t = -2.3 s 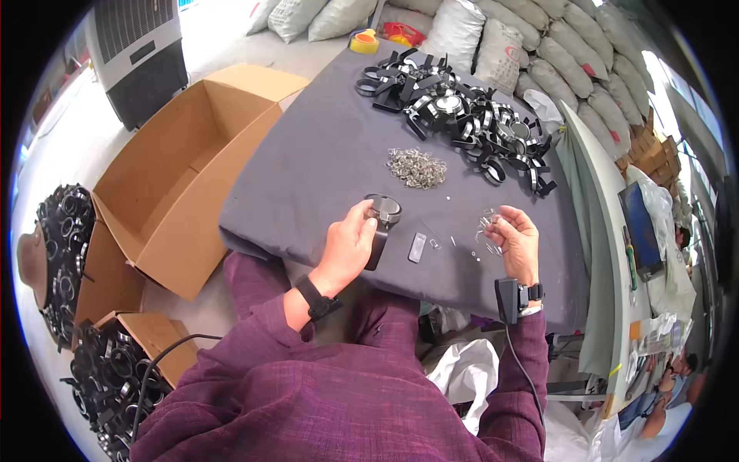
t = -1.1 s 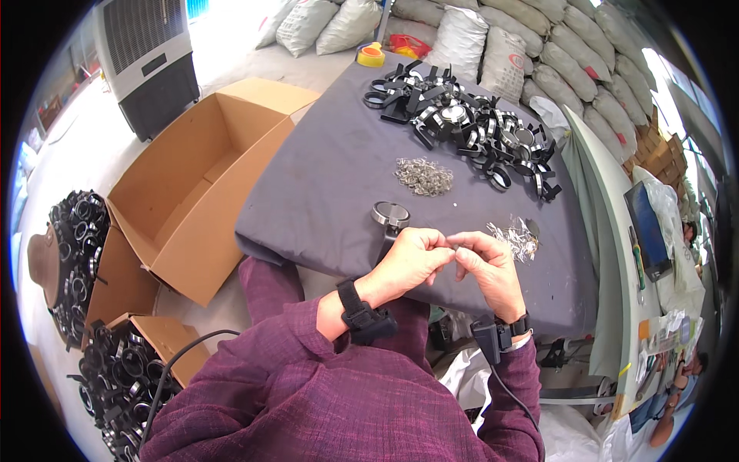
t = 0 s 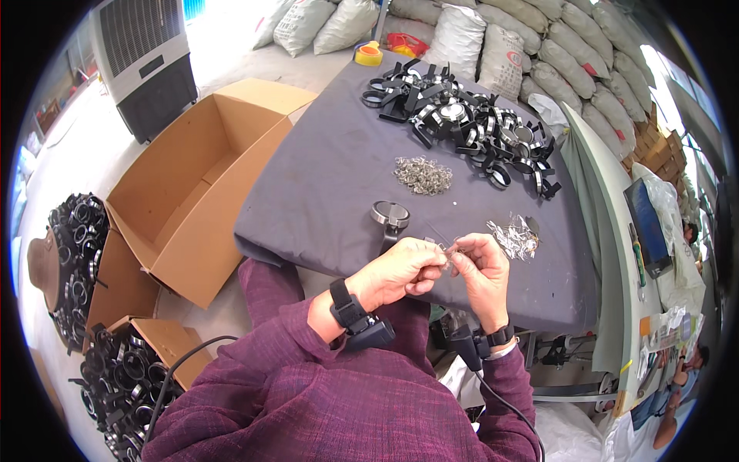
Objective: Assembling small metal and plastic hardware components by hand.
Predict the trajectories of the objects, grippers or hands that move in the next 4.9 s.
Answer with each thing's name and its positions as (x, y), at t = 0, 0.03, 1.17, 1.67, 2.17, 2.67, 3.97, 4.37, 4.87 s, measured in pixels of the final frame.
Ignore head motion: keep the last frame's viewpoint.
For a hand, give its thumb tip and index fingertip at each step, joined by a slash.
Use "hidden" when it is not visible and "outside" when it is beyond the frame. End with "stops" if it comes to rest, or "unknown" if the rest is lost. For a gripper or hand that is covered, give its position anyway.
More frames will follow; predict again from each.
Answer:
small metal wire spring clips: (447, 253) (447, 253) (446, 260) (451, 261) (452, 267) (452, 272) stops
left hand: (443, 255)/(439, 264) (443, 255)/(438, 265) (437, 258)/(435, 268) (437, 256)/(435, 265) (434, 263)/(441, 262) (445, 262)/(444, 269) (443, 271)/(442, 272) stops
right hand: (456, 254)/(460, 243) (456, 255)/(460, 243) (453, 267)/(459, 269) (459, 265)/(466, 256) (457, 272)/(462, 256) (461, 271)/(460, 257) (462, 275)/(463, 273) stops

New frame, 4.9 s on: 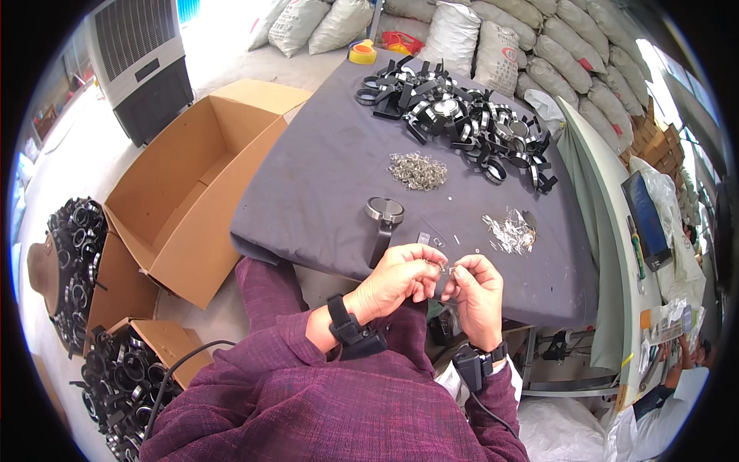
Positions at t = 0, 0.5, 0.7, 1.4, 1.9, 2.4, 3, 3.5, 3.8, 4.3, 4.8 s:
small metal wire spring clips: (447, 269) (449, 271) (450, 273) (444, 270) (444, 269) (443, 274) (465, 259) (467, 262) (468, 261) (469, 256) (461, 263)
left hand: (436, 267)/(443, 260) (442, 269)/(445, 268) (441, 270)/(444, 268) (439, 269)/(442, 269) (438, 266)/(439, 268) (436, 267)/(438, 267) (457, 260)/(460, 258) (455, 262)/(460, 260) (455, 265)/(458, 262) (451, 259)/(456, 258) (450, 266)/(455, 263)
right hand: (460, 267)/(458, 267) (463, 268)/(461, 266) (464, 268)/(460, 265) (451, 272)/(447, 266) (450, 274)/(455, 269) (450, 276)/(448, 268) (471, 259)/(473, 255) (473, 259)/(477, 256) (478, 259)/(481, 258) stops

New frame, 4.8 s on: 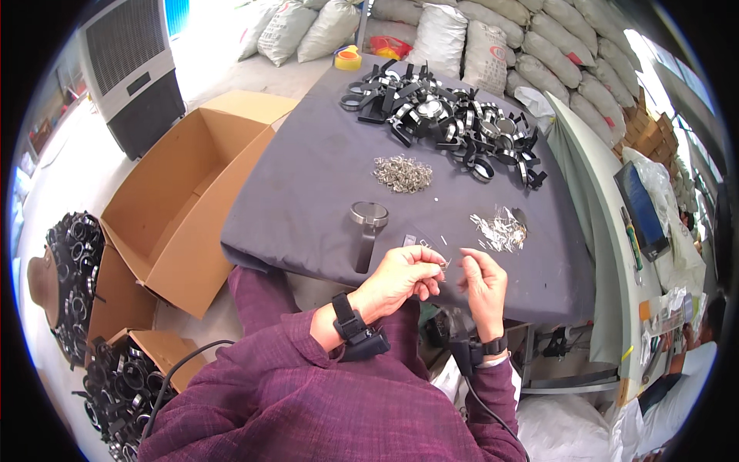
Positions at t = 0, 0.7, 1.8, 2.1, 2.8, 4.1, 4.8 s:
small metal wire spring clips: (448, 263) (443, 279) (437, 273) (441, 274) (438, 278) (430, 280) (428, 281)
left hand: (436, 267)/(441, 264) (435, 279)/(438, 272) (425, 272)/(435, 270) (429, 274)/(431, 269) (425, 280)/(429, 283) (424, 280)/(427, 275) (420, 281)/(419, 277)
right hand: (471, 260)/(471, 254) (453, 270)/(452, 266) (449, 274)/(447, 275) (449, 276)/(449, 277) (446, 280)/(446, 278) (435, 283)/(434, 279) (436, 283)/(432, 281)

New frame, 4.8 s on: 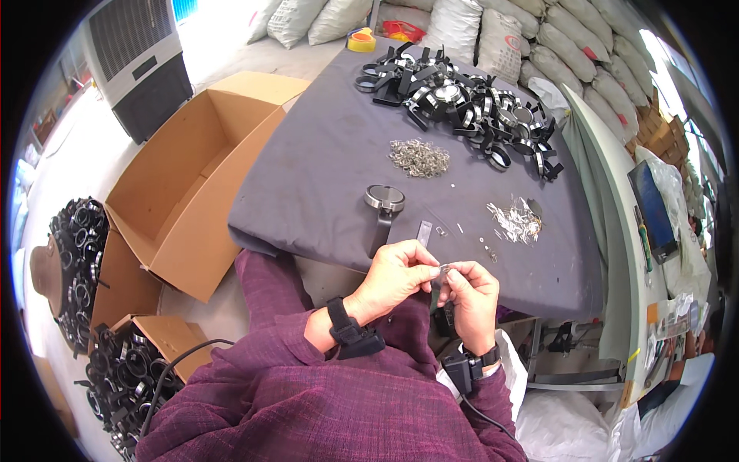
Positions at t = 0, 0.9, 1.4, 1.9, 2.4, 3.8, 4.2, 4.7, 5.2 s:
small metal wire spring clips: (445, 270) (464, 266) (480, 275) (477, 272) (466, 272) (438, 261) (420, 258) (424, 258) (442, 279)
small metal spring clip: hidden (441, 229) (450, 183) (439, 197) stops
left hand: (437, 270)/(435, 266) (431, 232)/(432, 228) (447, 178)/(452, 189) (472, 269)/(477, 264) (464, 276)/(471, 271) (428, 262)/(427, 263) (414, 261)/(424, 256) (419, 256)/(428, 252) (440, 273)/(444, 255)
right hand: (453, 272)/(448, 270) (470, 268)/(465, 269) (486, 278)/(483, 276) (484, 279)/(482, 272) (473, 278)/(472, 276) (463, 221)/(465, 223) (460, 198)/(460, 196) (471, 199)/(467, 190) (446, 281)/(443, 276)

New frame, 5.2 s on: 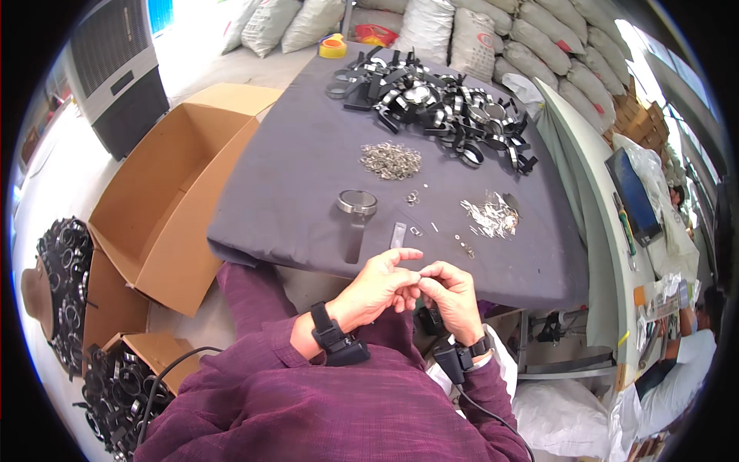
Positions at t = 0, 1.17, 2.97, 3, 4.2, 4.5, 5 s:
small metal wire spring clips: (419, 278) (444, 265) (414, 275) (413, 275) (411, 279) stops
left hand: (416, 273)/(420, 256) (434, 267)/(438, 262) (405, 271)/(405, 276) (405, 272)/(405, 276) (402, 277)/(399, 279) (402, 277)/(399, 277) (403, 278)/(400, 283)
right hand: (423, 281)/(419, 276) (458, 256)/(456, 256) (422, 278)/(426, 269) (422, 278)/(425, 269) (420, 277)/(421, 284) (424, 274)/(418, 297) (414, 285)/(422, 279)

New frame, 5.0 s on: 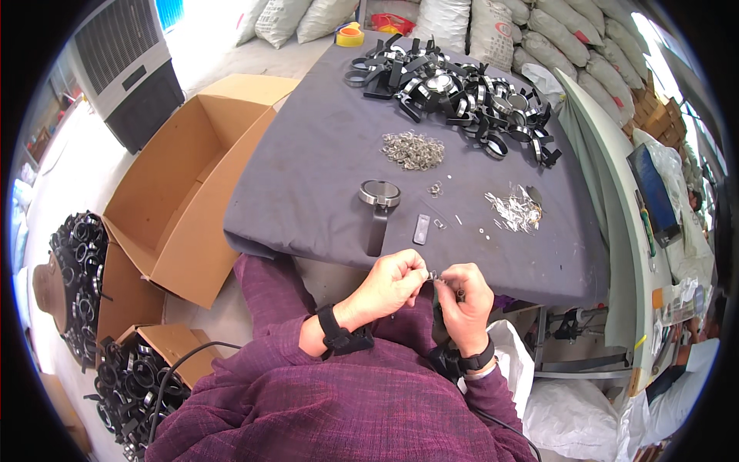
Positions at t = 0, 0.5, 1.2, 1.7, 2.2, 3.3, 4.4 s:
small metal wire spring clips: (433, 276) (429, 271) (429, 271) (429, 267) (445, 255) (432, 257) (431, 256)
tangled metal spring clips: hidden hidden hidden (452, 274) (514, 276) (655, 262) (666, 265)
left hand: (426, 273)/(423, 278) (422, 268)/(421, 270) (421, 265)/(421, 273) (420, 264)/(418, 271) (436, 255)/(432, 256) (422, 259)/(418, 260) (424, 258)/(420, 258)
right hand: (438, 280)/(446, 274) (448, 270)/(435, 277) (428, 285)/(440, 283) (459, 277)/(453, 273) (539, 272)/(508, 262) (665, 264)/(652, 256) (553, 239)/(555, 231)

